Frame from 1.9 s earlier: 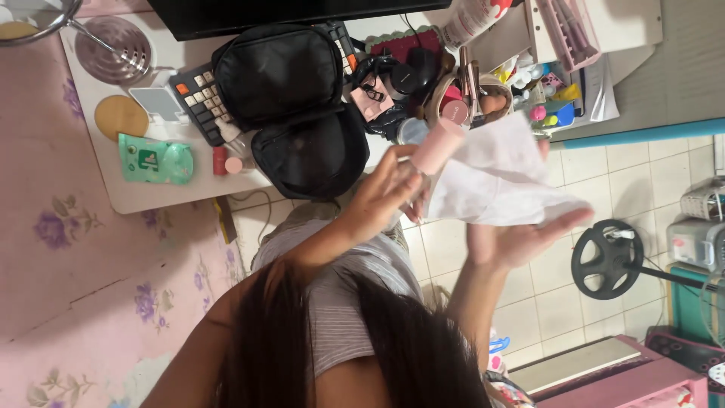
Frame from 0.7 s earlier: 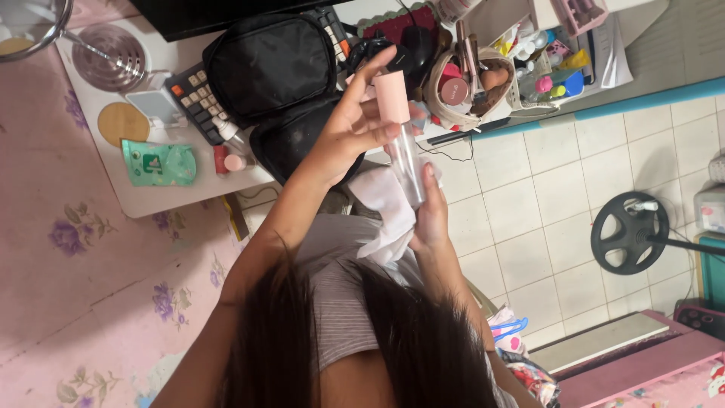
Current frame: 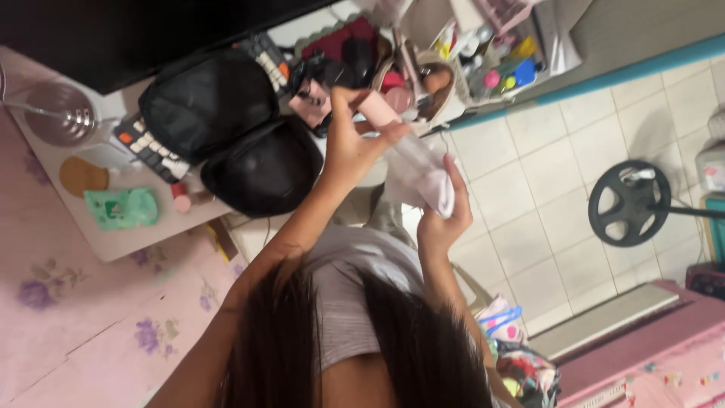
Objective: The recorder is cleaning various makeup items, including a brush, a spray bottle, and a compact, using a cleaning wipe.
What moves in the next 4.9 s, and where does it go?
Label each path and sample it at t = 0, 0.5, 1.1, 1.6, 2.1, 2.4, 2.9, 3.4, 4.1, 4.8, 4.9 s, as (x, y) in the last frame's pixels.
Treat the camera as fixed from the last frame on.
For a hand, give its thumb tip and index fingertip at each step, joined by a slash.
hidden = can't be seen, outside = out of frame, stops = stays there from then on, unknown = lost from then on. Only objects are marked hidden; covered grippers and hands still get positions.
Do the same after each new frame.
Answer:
white cleaning wipe: (419, 187) (459, 187) (465, 182) (452, 197) (374, 189) (372, 195) (388, 110) (334, 125) (409, 119) (339, 143) (335, 154)
clear spray bottle with pink cap: (399, 136) (401, 93) (340, 69) (369, 56) stops
round black powder jar: (335, 74) (335, 74) (335, 74) (335, 74) (335, 74) (338, 86) (344, 114) (336, 122) (318, 139) (316, 153) (311, 159)
left hand: (403, 128)/(367, 96) (410, 99)/(373, 60) (345, 76)/(334, 53) (378, 68)/(359, 45) (352, 179)/(353, 166) (343, 94)/(322, 44) (356, 152)/(320, 70) (337, 156)/(285, 75) (345, 179)/(272, 76) (308, 136)/(344, 142) (298, 139)/(338, 129)
right hand: (435, 184)/(450, 158) (484, 168)/(482, 155) (487, 174)/(490, 157) (476, 189)/(475, 184) (401, 162)/(387, 159) (398, 179)/(384, 174) (391, 140)/(400, 116) (348, 175)/(338, 171) (426, 139)/(405, 107) (350, 196)/(332, 178) (344, 201)/(327, 190)

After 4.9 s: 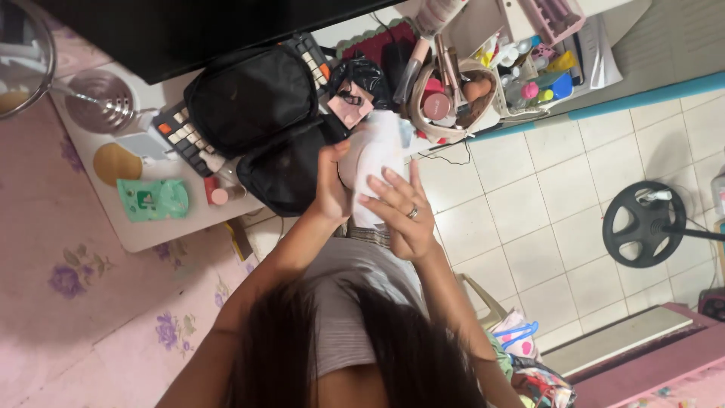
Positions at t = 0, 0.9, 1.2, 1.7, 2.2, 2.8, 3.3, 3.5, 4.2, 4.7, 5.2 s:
white cleaning wipe: (378, 161) (443, 198) (478, 188) (501, 151) (509, 164) (499, 161) (495, 167) (500, 157) (529, 124) (541, 123) (535, 132)
round black powder jar: (351, 164) (378, 83) (384, 77) stops
white-rimmed blush compact: hidden hidden hidden (427, 117) (427, 117) (428, 117) (423, 110) (432, 102) (494, 106) (515, 87) (520, 83)
left hand: (339, 143)/(378, 135) (384, 104)/(372, 69) (384, 99)/(378, 62) (425, 111)/(422, 84) (373, 61)/(369, 33) (428, 129)/(429, 107) (428, 126)/(421, 95) (438, 120)/(425, 86) (474, 75)/(499, 85) (491, 58)/(513, 64) (499, 53)/(521, 62)
right hand: (384, 209)/(368, 196) (472, 176)/(453, 173) (504, 175)/(493, 168) (516, 153)/(512, 147) (518, 154)/(514, 150) (504, 149)/(502, 145) (502, 153)/(498, 152) (501, 145)/(502, 143) (508, 134)/(516, 119) (514, 128)/(523, 109) (510, 138)/(510, 125)

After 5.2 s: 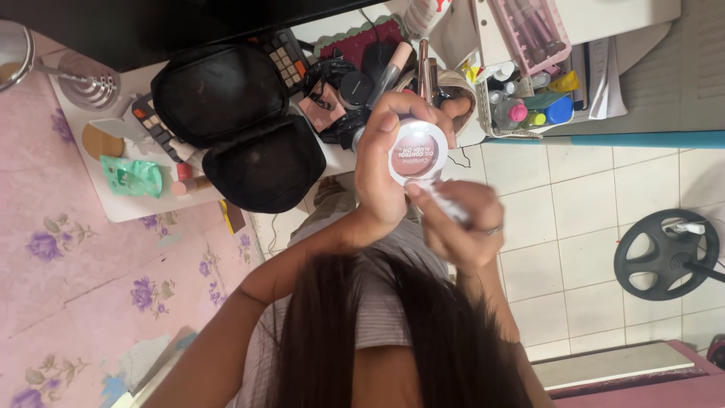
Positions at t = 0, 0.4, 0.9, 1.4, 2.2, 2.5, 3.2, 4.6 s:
white cleaning wipe: (447, 202) (454, 203) (477, 191) (459, 211) (485, 199) (476, 190) (483, 172) (414, 218)
white-rimmed blush compact: (417, 153) (415, 159) (417, 167) (411, 175) (442, 171) (430, 165) (436, 190) (413, 190)
left hand: (388, 117)/(425, 126) (383, 120)/(420, 129) (390, 126)/(427, 134) (383, 130)/(425, 145) (450, 183)/(439, 137) (434, 186)/(439, 139) (433, 211)/(444, 176) (412, 206)/(421, 177)
right hand: (427, 200)/(414, 193) (430, 198)/(423, 192) (454, 183)/(445, 174) (437, 206)/(423, 199) (476, 189)/(475, 173) (475, 174)/(483, 154) (530, 156)/(516, 156) (431, 218)/(438, 181)

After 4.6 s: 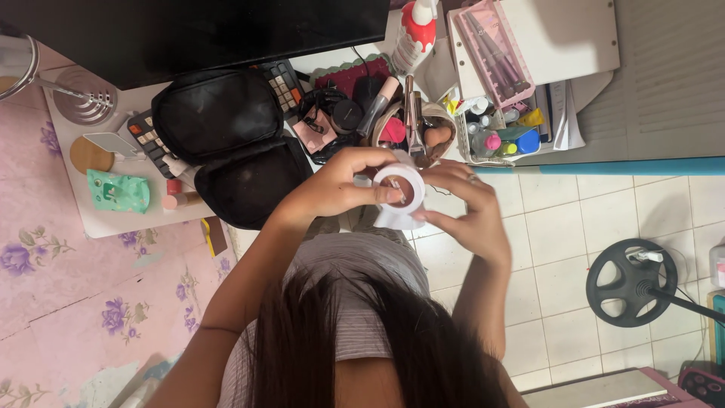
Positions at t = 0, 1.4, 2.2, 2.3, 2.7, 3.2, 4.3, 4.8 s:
white cleaning wipe: (399, 215) (418, 206) (413, 195) (413, 194) (411, 196) (420, 192) (544, 326) (540, 342)
white-rimmed blush compact: (398, 189) (420, 172) (446, 165) (449, 163) (447, 164) (457, 166) (594, 327) (596, 326)
left hand: (397, 201)/(404, 177) (420, 190)/(418, 152) (440, 191)/(464, 179) (453, 214)/(476, 202) (497, 243)/(528, 221) (571, 275)/(702, 204) (617, 340)/(621, 324) (617, 323)/(617, 310)
right hand: (414, 216)/(420, 181) (447, 167)/(447, 154) (474, 155)/(468, 148) (476, 154)/(470, 145) (475, 154)/(469, 141) (485, 159)/(484, 145) (595, 334)/(580, 329) (585, 336)/(587, 323)

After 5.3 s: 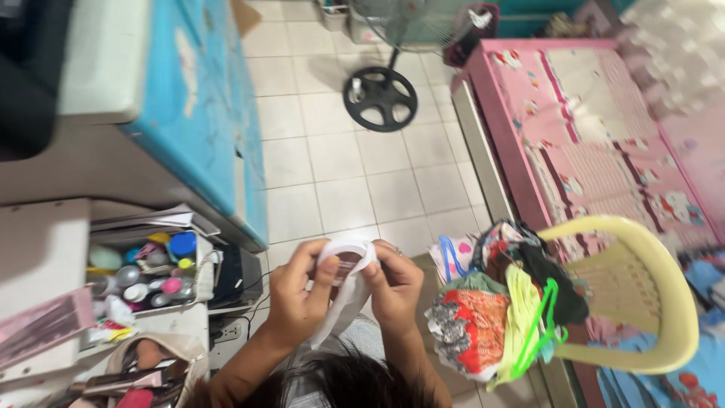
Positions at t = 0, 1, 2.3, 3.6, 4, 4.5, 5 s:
white cleaning wipe: (343, 300) (412, 316) outside outside outside (228, 400) outside
white-rimmed blush compact: (346, 260) (417, 282) outside outside outside (23, 402) outside
left hand: (339, 261)/(341, 251) (424, 304)/(417, 297) outside outside outside outside outside
right hand: (364, 262)/(359, 251) (438, 264)/(427, 264) outside outside outside (207, 375)/(205, 374) (188, 393)/(178, 397)

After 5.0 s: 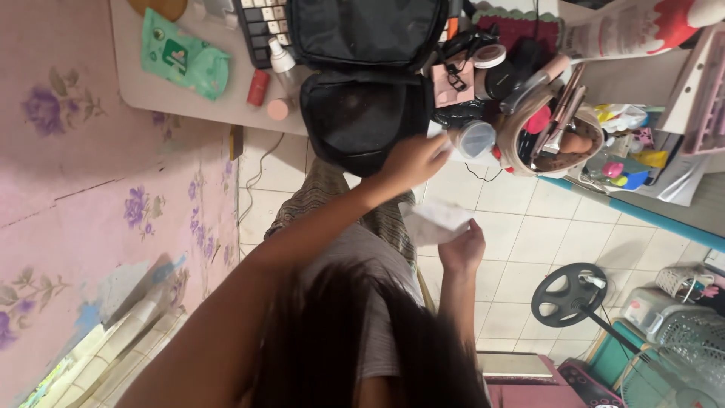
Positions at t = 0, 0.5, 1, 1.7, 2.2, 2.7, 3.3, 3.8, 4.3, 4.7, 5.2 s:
white cleaning wipe: (435, 222) (371, 150) (383, 95) (404, 90) (344, 113) (390, 132) (391, 92) (396, 99) (380, 110) (381, 104) (375, 146)
left hand: (451, 152)/(450, 141) (359, 175)/(360, 163) (322, 142)/(307, 104) (313, 140)/(307, 103) (312, 116)/(307, 99) (308, 107)/(305, 90) (311, 112)/(311, 99) (314, 114)/(311, 103) (317, 112)/(317, 105) (317, 110)/(317, 104) (313, 104)/(312, 99)
right hand: (472, 221)/(458, 205) (386, 157)/(384, 141) (359, 103)/(370, 79) (394, 109)/(387, 79) (342, 145)/(327, 132) (393, 146)/(388, 144) (379, 119)/(365, 97) (391, 129)/(388, 91) (363, 136)/(358, 107) (350, 111)/(363, 86) (379, 169)/(361, 157)

